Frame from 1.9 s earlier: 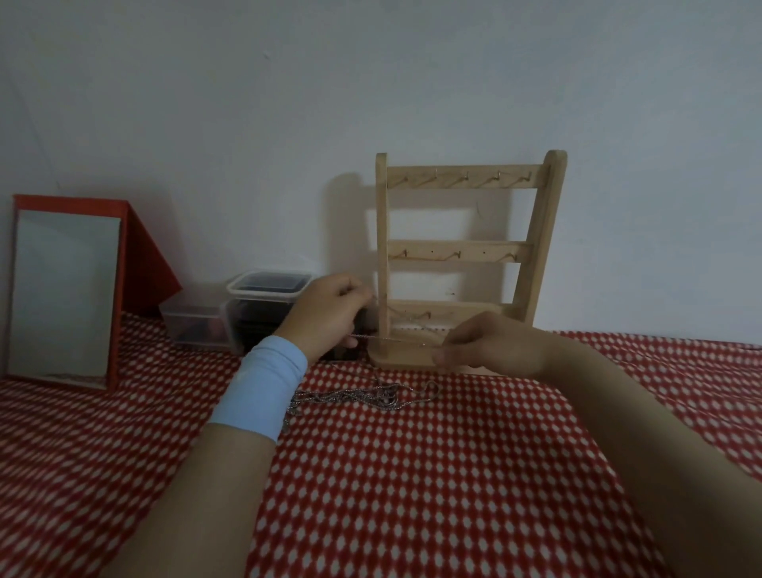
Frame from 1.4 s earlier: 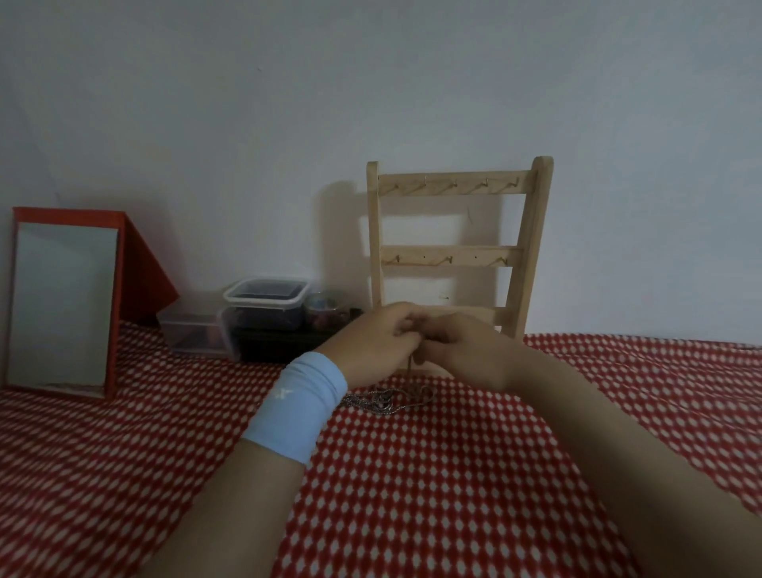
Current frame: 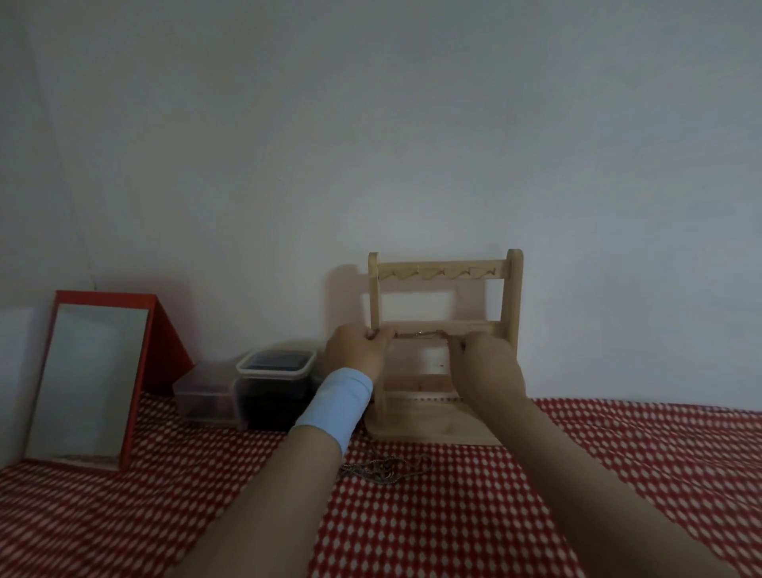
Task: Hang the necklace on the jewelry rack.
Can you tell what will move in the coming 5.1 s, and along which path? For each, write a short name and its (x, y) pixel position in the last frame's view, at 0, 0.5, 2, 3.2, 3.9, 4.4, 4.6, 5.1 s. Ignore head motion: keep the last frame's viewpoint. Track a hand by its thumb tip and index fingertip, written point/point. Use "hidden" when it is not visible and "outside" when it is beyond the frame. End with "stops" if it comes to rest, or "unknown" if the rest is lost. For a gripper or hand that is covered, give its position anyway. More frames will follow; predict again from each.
tangled silver pendant necklaces: (376, 471) (376, 471) (376, 471) (395, 448) (382, 445) (372, 451) (376, 445) (383, 454)
left hand: (390, 325)/(382, 358) (395, 364)/(386, 392) (377, 392)/(380, 389) (408, 420)/(414, 429) (407, 410)/(419, 395) (400, 392)/(399, 408) (403, 393)/(403, 398) (421, 421)/(418, 420)
right hand: (456, 336)/(461, 368) (446, 373)/(451, 398) (464, 392)/(456, 378) (423, 394)/(429, 420) (418, 379)/(407, 396) (417, 407)/(402, 404) (413, 391)/(396, 396) (425, 394)/(420, 410)

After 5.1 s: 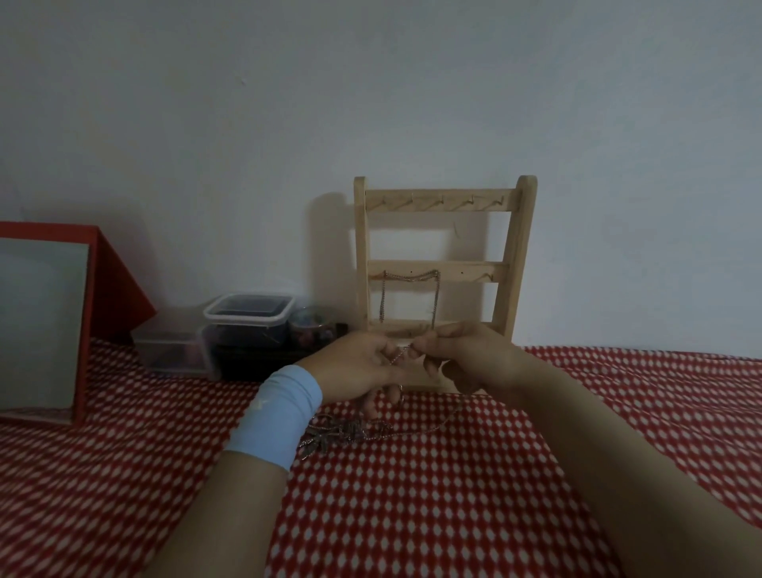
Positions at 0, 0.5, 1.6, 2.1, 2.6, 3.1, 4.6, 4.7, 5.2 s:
tangled silver pendant necklaces: (371, 408) (373, 407) (390, 436) (403, 405) (401, 399) (402, 401) (379, 417) (380, 409) (353, 359)
left hand: (412, 370)/(408, 369) (394, 348)/(395, 344) (368, 433)/(346, 406) (382, 382)/(385, 360) (377, 337)/(375, 337) (389, 353)/(396, 354) (401, 344)/(410, 352) (408, 339)/(410, 357) (335, 311)/(334, 334)
right hand: (417, 341)/(411, 359) (395, 362)/(391, 357) (408, 429)/(417, 427) (387, 364)/(386, 376) (408, 333)/(395, 351) (405, 320)/(402, 348) (382, 371)/(370, 371) (389, 363)/(377, 359) (393, 366)/(395, 390)

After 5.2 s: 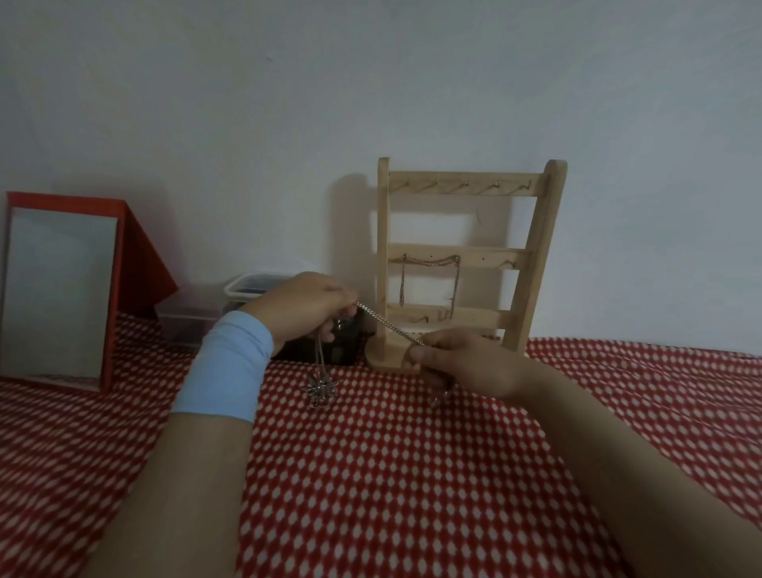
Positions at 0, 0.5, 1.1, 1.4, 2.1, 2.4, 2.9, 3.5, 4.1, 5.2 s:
tangled silver pendant necklaces: (371, 340) (393, 379) (389, 380) (403, 369) (412, 370) (410, 356) (408, 346) (388, 350) (362, 367) (384, 384)
left hand: (355, 292)/(354, 315) (426, 340)/(432, 344) (406, 333)/(404, 352) (409, 324)/(406, 340) (407, 357)/(412, 352) (405, 346)/(409, 348) (402, 344)/(422, 334) (395, 331)/(410, 326) (362, 351)/(359, 362) (407, 358)/(416, 356)
right hand: (411, 348)/(411, 372) (407, 349)/(405, 344) (398, 349)/(404, 349) (413, 352)/(405, 357) (417, 356)/(418, 364) (417, 333)/(410, 345) (429, 314)/(415, 324) (404, 334)/(422, 331) (429, 351)/(415, 356) (414, 368)/(410, 375)

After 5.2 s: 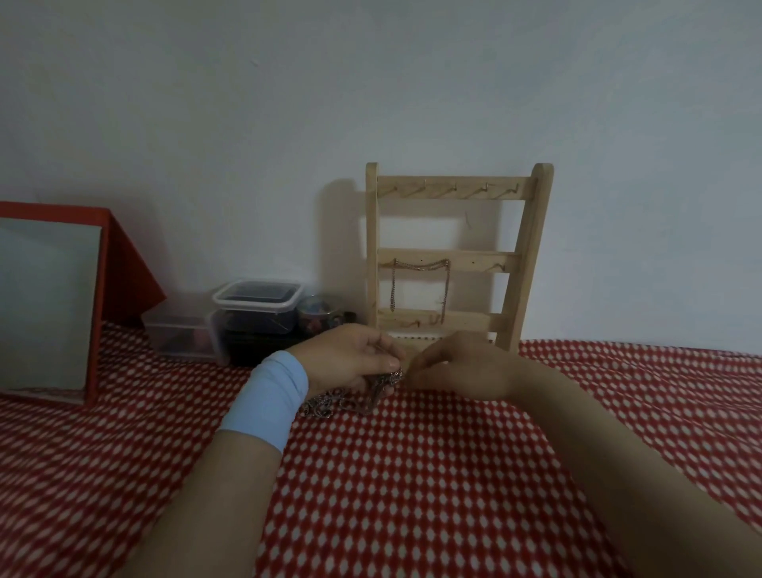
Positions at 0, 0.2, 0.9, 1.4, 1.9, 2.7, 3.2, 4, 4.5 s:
tangled silver pendant necklaces: (375, 391) (379, 387) (383, 374) (383, 380) (399, 383) (400, 399) (379, 426) (394, 418) (403, 387)
left hand: (399, 364)/(408, 361) (401, 359)/(406, 360) (395, 356)/(403, 346) (389, 363)/(398, 352) (416, 351)/(421, 341) (400, 373)/(401, 376) (396, 424)/(394, 418) (424, 391)/(424, 396) (421, 360)/(425, 369)
right hand: (405, 374)/(402, 381) (404, 356)/(393, 374) (405, 348)/(400, 360) (416, 332)/(412, 343) (421, 329)/(410, 349) (414, 349)/(420, 374) (429, 401)/(415, 408) (428, 417)/(421, 394) (446, 294)/(433, 311)

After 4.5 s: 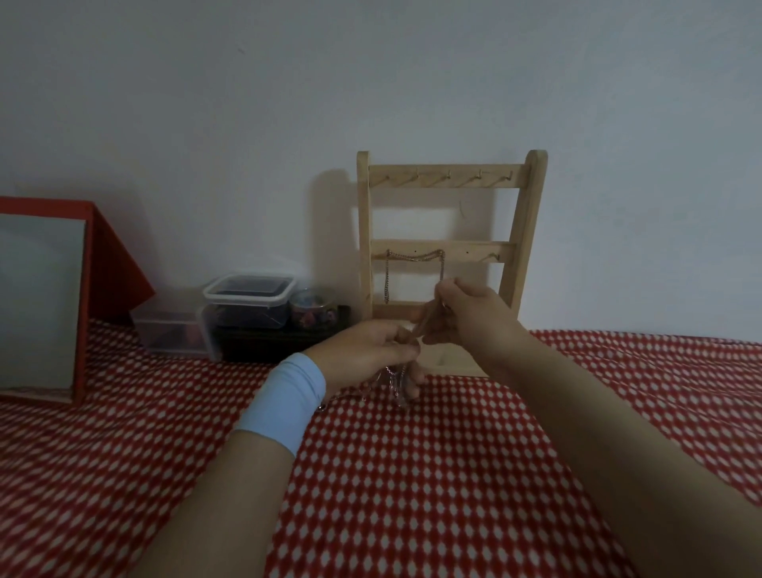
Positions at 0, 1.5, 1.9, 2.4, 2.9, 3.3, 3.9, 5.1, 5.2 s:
tangled silver pendant necklaces: (398, 379) (385, 367) (386, 386) (391, 377) (393, 377) (390, 375) (400, 364) (387, 378) (385, 371)
left hand: (416, 351)/(420, 360) (390, 307)/(385, 336) (400, 371)/(398, 368) (392, 335)/(400, 347) (389, 331)/(397, 331) (389, 336)/(396, 321) (408, 330)/(409, 321) (406, 342)/(400, 355) (403, 346)/(397, 356)
right hand: (441, 284)/(428, 302) (398, 337)/(405, 355) (407, 322)/(405, 344) (399, 341)/(399, 350) (396, 346)/(394, 352) (398, 336)/(398, 346) (411, 312)/(396, 333) (423, 313)/(417, 326) (418, 313)/(417, 326)

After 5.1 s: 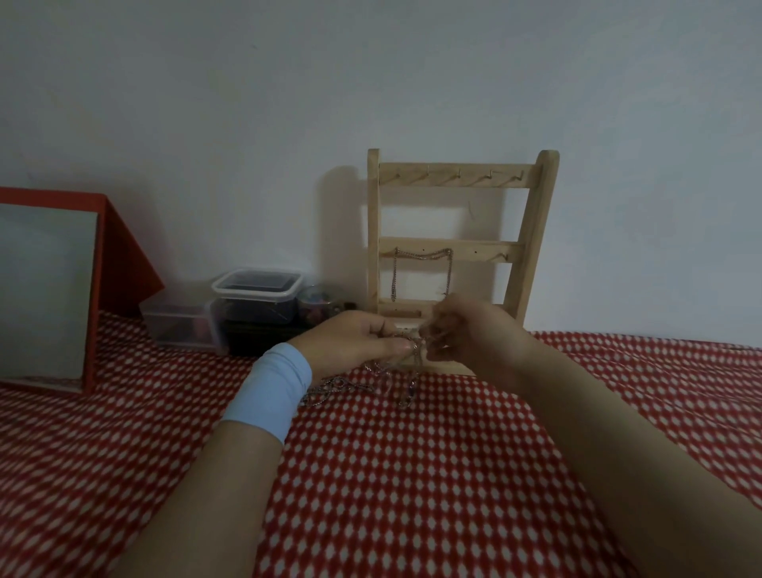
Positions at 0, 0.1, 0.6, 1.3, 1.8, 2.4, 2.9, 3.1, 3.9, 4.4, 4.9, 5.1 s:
tangled silver pendant necklaces: (393, 375) (392, 368) (370, 347) (380, 365) (357, 387) (379, 378) (386, 385) (372, 385) (386, 380) (388, 376) (393, 364) (389, 372)
left hand: (412, 340)/(406, 353) (410, 344)/(403, 354) (368, 309)/(361, 322) (384, 358)/(366, 352) (366, 379)/(373, 361) (389, 363)/(393, 350) (415, 365)/(412, 387) (403, 365)/(399, 390) (407, 344)/(410, 349) (400, 339)/(405, 340) (408, 330)/(414, 331) (418, 336)/(410, 346)
right hand: (430, 311)/(424, 325) (426, 312)/(424, 325) (423, 330)/(437, 340) (425, 354)/(442, 369) (424, 352)/(408, 338) (405, 336)/(398, 351) (458, 268)/(463, 280) (430, 308)/(429, 319) (415, 338)/(413, 350) (403, 341)/(405, 353) (420, 350)/(422, 365) (431, 321)/(430, 346)

